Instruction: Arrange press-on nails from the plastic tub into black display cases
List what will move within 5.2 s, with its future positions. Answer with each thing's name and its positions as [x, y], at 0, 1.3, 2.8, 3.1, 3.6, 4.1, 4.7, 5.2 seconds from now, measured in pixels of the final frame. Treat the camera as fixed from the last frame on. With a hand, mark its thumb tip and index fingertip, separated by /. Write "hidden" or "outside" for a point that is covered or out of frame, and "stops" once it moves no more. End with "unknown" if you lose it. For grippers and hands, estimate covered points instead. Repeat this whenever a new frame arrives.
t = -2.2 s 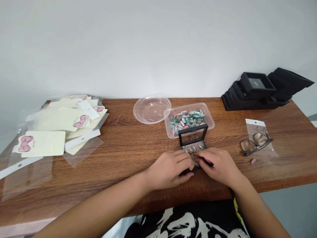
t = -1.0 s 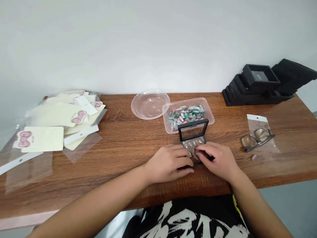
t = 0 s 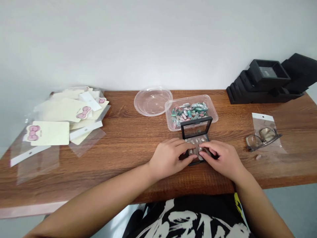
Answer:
left hand: [196, 155]/[195, 148] [197, 155]/[190, 150] [196, 160]/[196, 152] [195, 159]/[193, 155] [194, 163]/[179, 171] stops
right hand: [203, 151]/[200, 148] [202, 152]/[197, 149] [203, 150]/[198, 150] [210, 150]/[206, 147] [208, 105]/[206, 104] [200, 114]/[196, 115] [197, 110]/[194, 111] [195, 111]/[192, 114]

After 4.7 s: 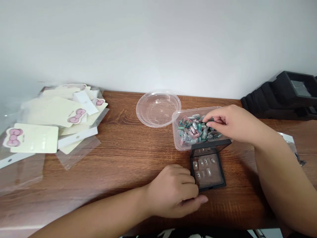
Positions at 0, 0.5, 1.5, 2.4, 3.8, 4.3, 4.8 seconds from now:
left hand: [207, 196]/[187, 201] [208, 196]/[188, 201] [208, 198]/[188, 202] [205, 187]/[188, 195] [207, 189]/[189, 197] stops
right hand: [209, 124]/[205, 124] [206, 126]/[202, 127] [203, 116]/[200, 116] [199, 125]/[197, 125] [203, 126]/[201, 126] [211, 120]/[204, 120] [219, 120]/[214, 115]

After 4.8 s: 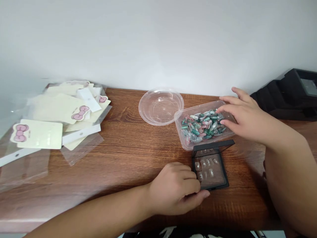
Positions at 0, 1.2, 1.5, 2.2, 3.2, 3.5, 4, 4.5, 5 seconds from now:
green press-on nail: hidden hidden [216, 124] [229, 125] hidden hidden hidden hidden hidden
right hand: [223, 120]/[218, 114] [215, 123]/[213, 127] [218, 122]/[219, 126] [231, 121]/[233, 125] [218, 115]/[213, 108] [232, 118]/[227, 118] [219, 125]/[219, 125] [222, 124]/[222, 123] [218, 126]/[219, 128]

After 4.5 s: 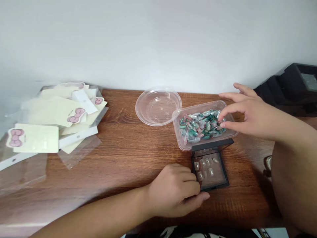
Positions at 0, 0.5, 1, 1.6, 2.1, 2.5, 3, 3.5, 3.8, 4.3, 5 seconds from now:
translucent nail with white stars: hidden hidden [222, 116] [272, 128] [239, 99] [263, 109] [219, 208] [210, 196] [208, 199] [208, 207] [207, 203]
left hand: [209, 193]/[191, 199] [209, 193]/[190, 199] [209, 193]/[191, 199] [209, 194]/[190, 199] [209, 194]/[190, 199] [210, 194]/[190, 200] [212, 225]/[207, 196] [206, 197]/[207, 197] [205, 197]/[210, 195] [206, 207]/[211, 202] [206, 202]/[205, 197]
right hand: [221, 123]/[221, 122] [217, 125]/[218, 126] [227, 117]/[223, 118] [258, 125]/[258, 125] [236, 101]/[238, 104] unknown

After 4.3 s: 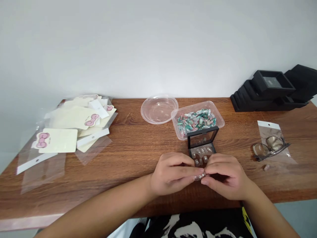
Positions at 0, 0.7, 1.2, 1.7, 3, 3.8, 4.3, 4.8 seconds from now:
translucent nail with white stars: [201, 177] [200, 174] [203, 172] [204, 171] [212, 158] stops
left hand: [199, 175]/[203, 172] [198, 172]/[198, 170] [201, 174]/[204, 173] [204, 174]/[205, 174] [204, 175]/[202, 174] [203, 174]/[202, 173] [202, 172]/[202, 171] [202, 170]/[195, 172]
right hand: [202, 179]/[204, 182] [201, 177]/[201, 173] [205, 175]/[205, 175] [205, 171]/[203, 173] [215, 158]/[217, 158] [213, 162]/[217, 162] [211, 157]/[218, 160] [213, 160]/[219, 162]

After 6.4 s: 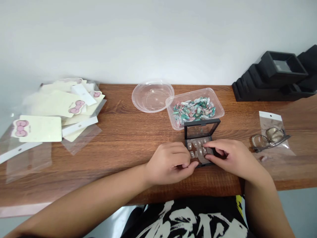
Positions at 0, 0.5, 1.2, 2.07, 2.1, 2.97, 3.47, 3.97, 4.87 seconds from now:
translucent nail with one white sparkle: hidden hidden hidden hidden hidden [207, 102] [272, 80] [213, 137] [209, 151]
left hand: [197, 161]/[183, 171] [197, 162]/[183, 169] [195, 157]/[199, 154] [199, 175]/[179, 178] [199, 175]/[179, 178] [198, 172]/[180, 178] [198, 173]/[180, 178] [196, 169]/[181, 176] [198, 168]/[184, 173]
right hand: [208, 155]/[204, 148] [207, 154]/[204, 146] [207, 149]/[201, 143] [212, 106]/[212, 107] [209, 108]/[210, 109] [208, 103]/[209, 106] [261, 79]/[249, 93] [220, 129]/[208, 133] [216, 153]/[212, 152]

